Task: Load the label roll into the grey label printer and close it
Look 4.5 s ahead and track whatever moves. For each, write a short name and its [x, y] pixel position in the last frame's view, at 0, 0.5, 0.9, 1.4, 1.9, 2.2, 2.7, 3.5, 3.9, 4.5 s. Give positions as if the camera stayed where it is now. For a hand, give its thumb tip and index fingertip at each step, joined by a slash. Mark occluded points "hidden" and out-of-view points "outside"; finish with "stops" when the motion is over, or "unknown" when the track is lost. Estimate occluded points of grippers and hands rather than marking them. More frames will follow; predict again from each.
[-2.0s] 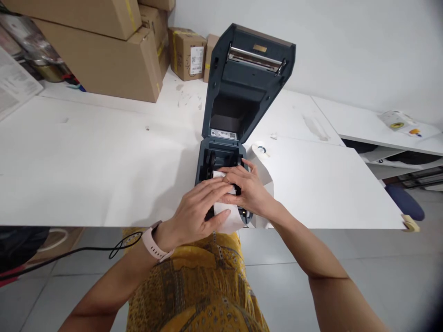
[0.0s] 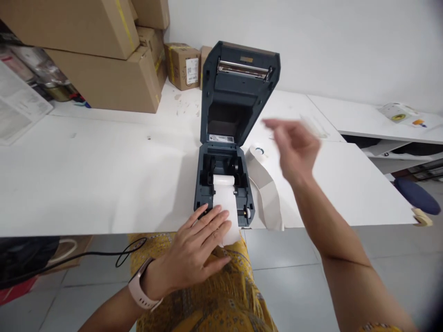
grey label printer's hinged lid: [235, 94] [242, 133] [227, 176] [226, 179] [227, 178] [227, 175] [227, 177] [226, 177] [224, 176] [238, 116]
small white paper roll: [224, 185] [221, 187] [221, 187] [224, 234] stops
left hand: [230, 252]/[233, 221] [194, 251]/[199, 240] [205, 242]/[214, 252] [216, 233]/[219, 249] [207, 204]/[192, 181] [211, 201]/[198, 176] [221, 238]/[227, 253] [216, 239]/[227, 257] [204, 215]/[192, 183] [199, 156]/[191, 140]
right hand: [273, 125]/[261, 124] [286, 147]/[255, 135] [257, 195]/[240, 179] [251, 201]/[237, 185] [245, 204]/[250, 179] [244, 202]/[256, 174] [245, 203]/[254, 176] [239, 209]/[235, 190] [229, 215]/[223, 194] [279, 130]/[293, 64]

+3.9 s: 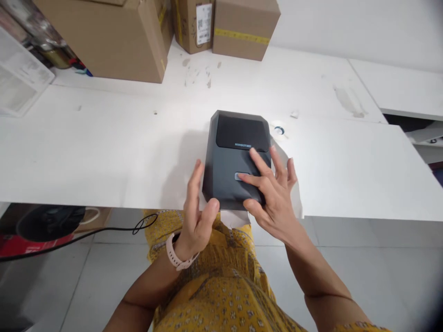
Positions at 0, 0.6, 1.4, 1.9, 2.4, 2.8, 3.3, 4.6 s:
grey label printer's hinged lid: [238, 159] [266, 78] [263, 46] stops
small white paper roll: [235, 219] [235, 219] [234, 165] [366, 149] [289, 154] stops
large white label roll: [278, 133] [278, 133] [278, 133] [278, 133] [278, 133] [280, 134] [265, 130] [231, 150]
left hand: [215, 199]/[202, 165] [211, 134]/[202, 114] [217, 155]/[215, 123] [218, 153]/[214, 125] [220, 152]/[213, 126] [221, 151]/[213, 123] [217, 153]/[213, 122] [214, 153]/[214, 126]
right hand: [241, 202]/[235, 178] [345, 89]/outside [232, 161]/[222, 157] [376, 142]/[363, 128] [302, 148]/[300, 126] [275, 145]/[270, 124] [262, 150]/[253, 121] [223, 222]/[215, 183]

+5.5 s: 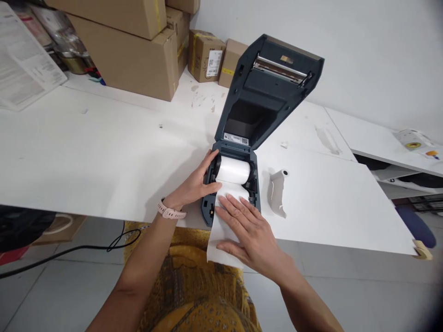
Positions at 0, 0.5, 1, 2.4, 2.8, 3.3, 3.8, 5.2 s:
grey label printer's hinged lid: [267, 92] [262, 96] [275, 120] [239, 180] [239, 181] [239, 179] [240, 182] [265, 93]
large white label roll: [233, 171] [235, 173] [238, 175] hidden [234, 254] [235, 247] [235, 247] [232, 169]
left hand: [226, 185]/[220, 149] [229, 191]/[230, 159] [254, 274]/[260, 238] unknown
right hand: [218, 247]/[214, 211] [342, 44]/[308, 47] [339, 149]/[306, 115] [258, 217]/[267, 185] [260, 217]/[269, 187] [240, 212]/[234, 203] [280, 223]/[272, 189] [222, 182]/[221, 154]

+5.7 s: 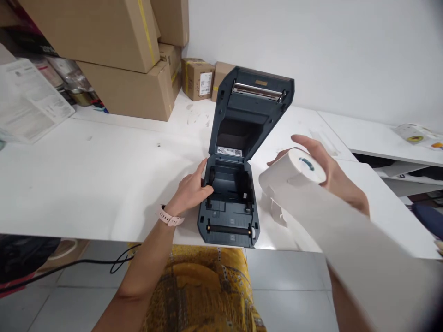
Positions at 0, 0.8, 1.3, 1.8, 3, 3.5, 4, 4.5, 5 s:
small white paper roll: [278, 214] [278, 214] [398, 227] [227, 196] stops
large white label roll: [294, 175] [266, 177] stops
left hand: [207, 187]/[206, 158] [207, 187]/[207, 158] [208, 187]/[206, 158] [208, 188]/[207, 159] [212, 187]/[208, 159] [226, 214]/[232, 203] [234, 239]/[240, 213] [237, 240]/[240, 214] [242, 240]/[243, 215]
right hand: [291, 189]/[290, 138] [285, 187]/[279, 170] [416, 240]/[342, 211] [218, 200]/[218, 189] [224, 226]/[217, 201] stops

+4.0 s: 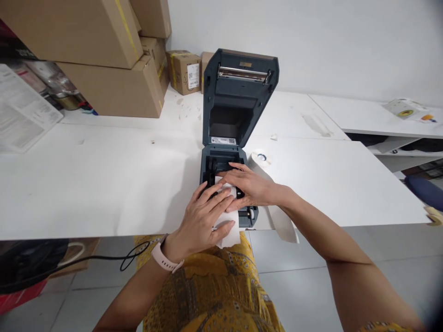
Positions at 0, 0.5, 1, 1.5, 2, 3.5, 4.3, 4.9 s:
grey label printer's hinged lid: [237, 98] [237, 98] [237, 98] [237, 98] [241, 144] [228, 179] [229, 180] [241, 107]
small white paper roll: [224, 185] [225, 185] [225, 184] [227, 186] [227, 186] [236, 236] stops
left hand: [234, 221]/[237, 197] [236, 222]/[237, 197] [241, 220]/[240, 198] [281, 313]/[284, 279] [189, 257]/[198, 245] [241, 226]/[242, 250] [205, 214]/[198, 186] [211, 164]/[199, 141]
right hand: [224, 210]/[217, 189] [224, 210]/[218, 189] [224, 208]/[217, 190] [329, 45]/[309, 46] [287, 139]/[256, 127] [253, 213]/[237, 200] [245, 217]/[234, 195] [279, 94]/[281, 52]

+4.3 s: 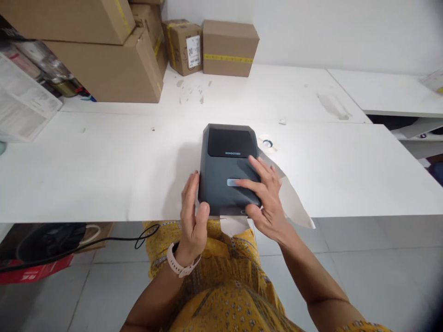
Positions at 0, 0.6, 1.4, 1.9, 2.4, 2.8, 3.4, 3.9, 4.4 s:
grey label printer's hinged lid: [230, 169] [244, 83] [241, 72] stops
small white paper roll: [234, 225] [234, 225] [227, 171] [381, 137] [284, 146] [281, 149] stops
large white label roll: [267, 147] [267, 147] [267, 147] [267, 147] [267, 147] [267, 147] [263, 132] [226, 159] [225, 158]
left hand: [204, 203]/[197, 175] [212, 152]/[199, 127] [216, 166]/[205, 132] [212, 164]/[194, 132] [213, 162]/[194, 133] [216, 160]/[199, 132] [212, 164]/[201, 132] [210, 166]/[201, 130] [210, 165]/[205, 133]
right hand: [245, 208]/[235, 184] [292, 59]/outside [221, 173]/[226, 170] [417, 129]/[407, 98] [286, 148]/[282, 135] [277, 156]/[262, 132] [261, 146]/[247, 127] [213, 173]/[213, 154] [216, 230]/[212, 195]

